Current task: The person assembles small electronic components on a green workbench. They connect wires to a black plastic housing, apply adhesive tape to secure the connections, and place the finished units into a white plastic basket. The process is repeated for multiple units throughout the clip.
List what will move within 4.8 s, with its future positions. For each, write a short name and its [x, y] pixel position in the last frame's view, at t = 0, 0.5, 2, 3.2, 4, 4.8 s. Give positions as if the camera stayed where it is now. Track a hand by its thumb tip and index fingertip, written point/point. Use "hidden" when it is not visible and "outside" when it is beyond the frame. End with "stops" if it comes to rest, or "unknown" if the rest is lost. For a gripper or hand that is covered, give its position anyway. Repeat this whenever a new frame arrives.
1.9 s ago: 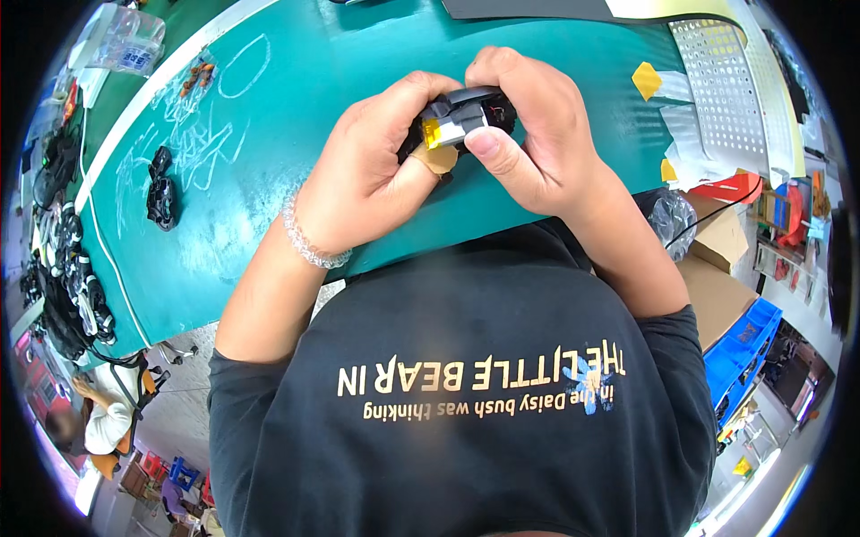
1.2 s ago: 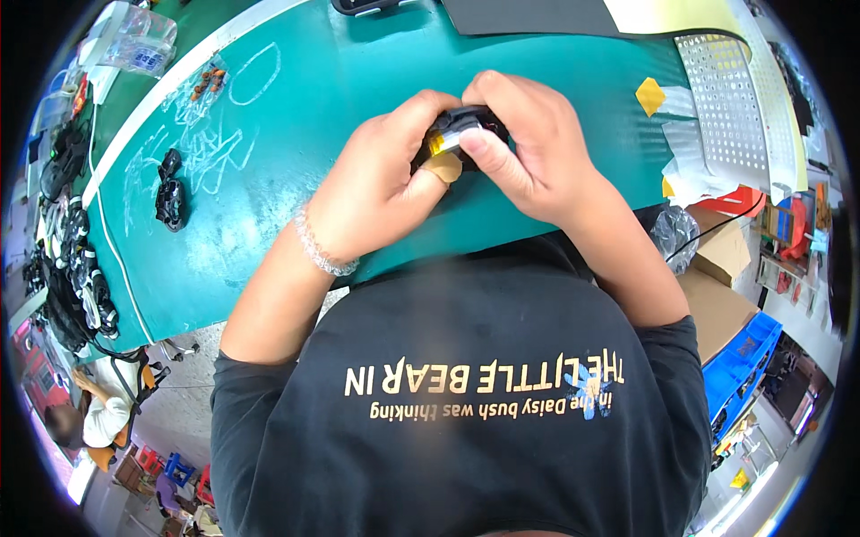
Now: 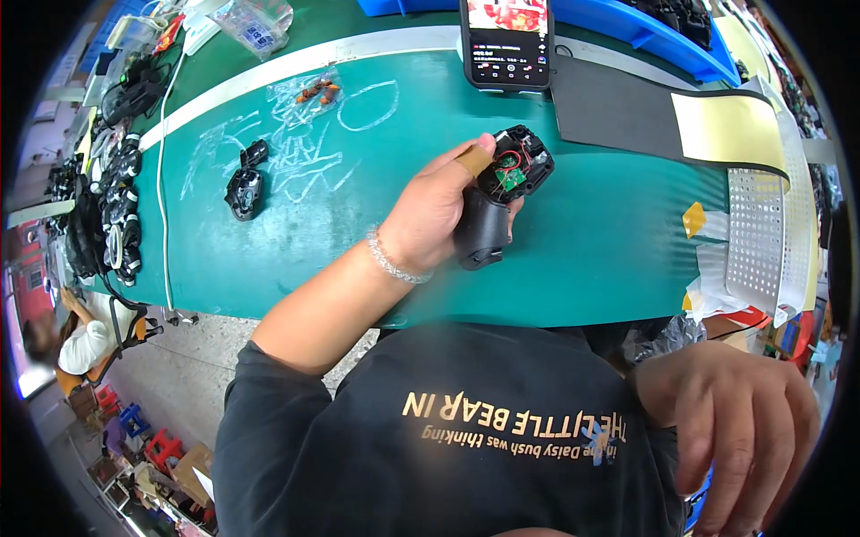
black plastic housing with wired battery: [500, 191] [519, 185] [639, 181] hidden hidden hidden
left hand: [482, 124]/[515, 169] [514, 166]/[517, 160] [489, 171]/[469, 114] [504, 171]/[499, 138] [537, 201]/[519, 193] [515, 178]/[508, 162]

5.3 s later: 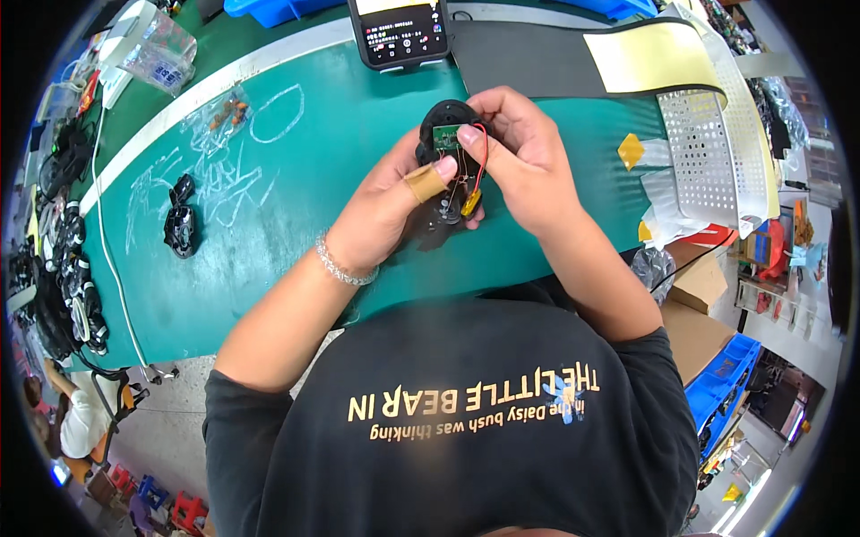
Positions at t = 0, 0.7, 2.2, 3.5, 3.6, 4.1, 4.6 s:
black plastic housing with wired battery: [447, 168] [443, 164] [434, 154] [431, 153] [430, 152] [438, 159] [452, 179]
left hand: [451, 154]/[472, 144] [476, 200]/[439, 134] [438, 155]/[460, 139] [433, 163]/[445, 128] [431, 164]/[443, 126] [446, 170]/[455, 140] [454, 192]/[462, 159]
right hand: [462, 127]/[463, 120] [486, 132]/[473, 115] [482, 149]/[473, 133] [471, 145]/[478, 137] [470, 139]/[480, 135] [478, 140]/[476, 130] [487, 166]/[479, 155]

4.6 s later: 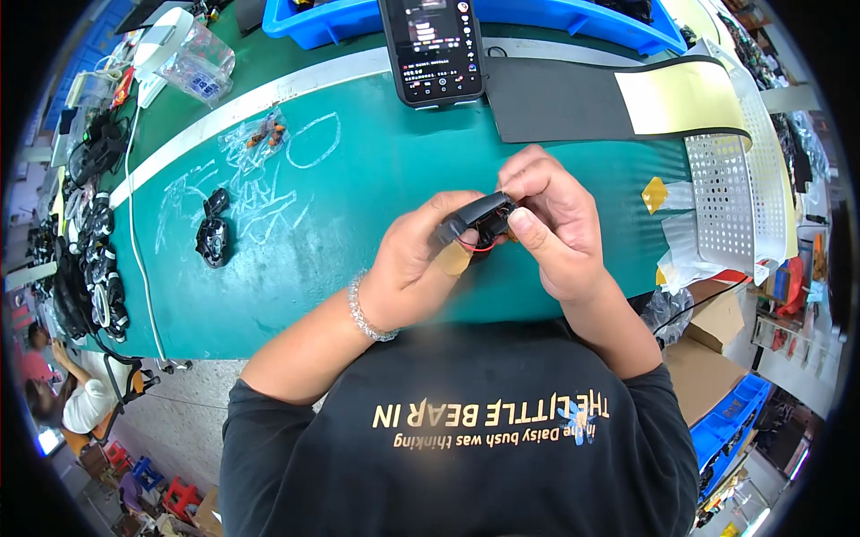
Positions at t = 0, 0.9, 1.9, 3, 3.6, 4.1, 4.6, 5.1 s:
black plastic housing with wired battery: [477, 226] [447, 219] [470, 234] [448, 203] [446, 188] [451, 195] [495, 253] [476, 273]
left hand: [478, 238]/[489, 204] [451, 239]/[446, 188] [483, 244]/[482, 216] [449, 210]/[447, 188] [445, 187]/[457, 169] [454, 191]/[448, 140] [495, 251]/[518, 218] [490, 234]/[504, 236]
right hand: [511, 217]/[505, 204] [457, 199]/[481, 186] [515, 217]/[508, 227] [461, 187]/[481, 175] [471, 215]/[478, 170] [522, 218]/[515, 188] [547, 202]/[536, 212] [502, 234]/[486, 194]

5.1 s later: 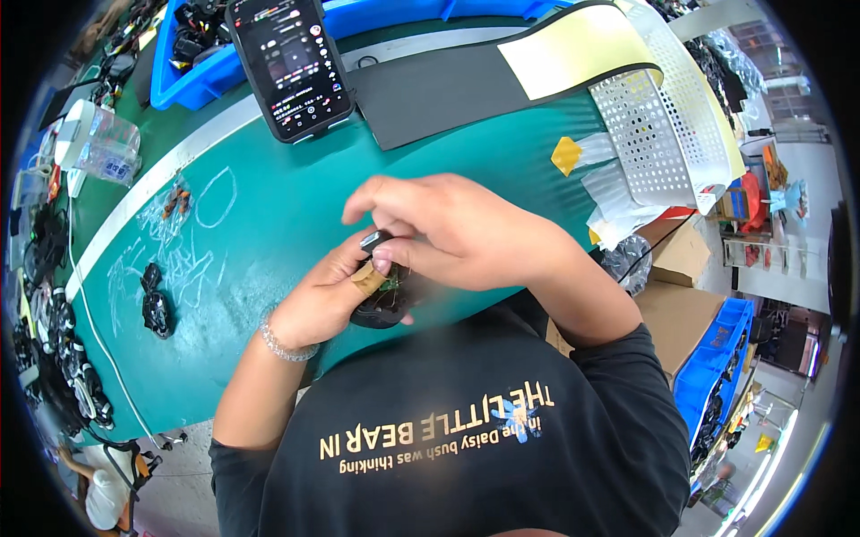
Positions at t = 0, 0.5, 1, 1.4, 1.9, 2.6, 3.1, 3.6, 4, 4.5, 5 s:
black plastic housing with wired battery: [383, 289] [392, 272] [394, 270] [395, 271] [395, 274] [395, 273] [389, 274] [396, 279] stops
small black foam tape strip: hidden hidden hidden hidden hidden [533, 87] [438, 186] [401, 239] [409, 239] stops
left hand: [387, 247]/[409, 243] [381, 233]/[404, 241] [386, 229]/[406, 241] [390, 232]/[412, 235] [393, 233]/[413, 237] [389, 237]/[409, 238] [385, 235]/[401, 224] [399, 248]/[412, 242] [402, 254]/[410, 257] stops
right hand: [395, 245]/[369, 211] [525, 92]/[543, 93] [529, 93]/[543, 97] [528, 92]/[543, 99] [526, 92]/[536, 91] [540, 73]/[549, 76] [455, 183]/[473, 168] [403, 245]/[420, 224] [406, 241]/[425, 222] [405, 247]/[430, 225] [403, 254]/[431, 235]

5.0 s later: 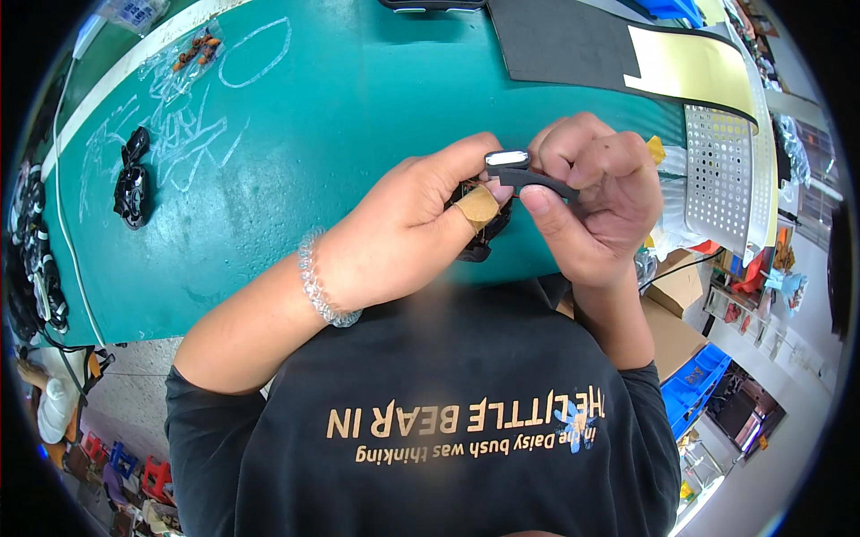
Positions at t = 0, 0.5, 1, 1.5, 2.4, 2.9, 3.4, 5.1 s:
black plastic housing with wired battery: [484, 217] [484, 219] [484, 221] [495, 204] [485, 167] [484, 193] [484, 177] [478, 155]
small black foam tape strip: [536, 180] [538, 174] [533, 184] [513, 179] [487, 189] [495, 213] [534, 183] [476, 113]
left hand: [510, 192]/[508, 196] [513, 192]/[504, 203] [496, 199]/[512, 192] [500, 201]/[503, 190] [480, 203]/[485, 172] [488, 211]/[498, 193] [486, 170]/[479, 166] [476, 139]/[493, 131]
right hand: [517, 188]/[570, 180] [521, 178]/[572, 169] [495, 196]/[517, 155] [506, 190]/[578, 182] [491, 189]/[528, 159] [478, 215]/[513, 186] [509, 183]/[551, 166] unknown

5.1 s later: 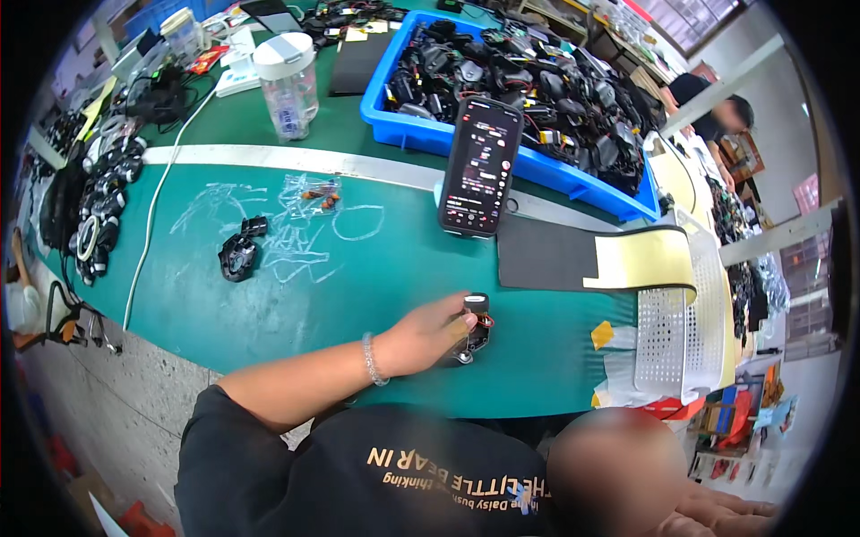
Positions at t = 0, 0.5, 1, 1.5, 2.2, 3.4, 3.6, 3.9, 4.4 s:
black plastic housing with wired battery: [472, 330] [465, 333] [470, 341] [469, 333] [473, 320] [454, 328] [454, 332] [454, 333] [449, 322]
left hand: [472, 320]/[484, 317] [469, 320]/[479, 314] [472, 326]/[473, 329] [466, 304]/[470, 316] [467, 344]/[482, 330] [448, 292]/[458, 291] [448, 294]/[464, 289] [453, 305]/[469, 291] [447, 300]/[455, 288]

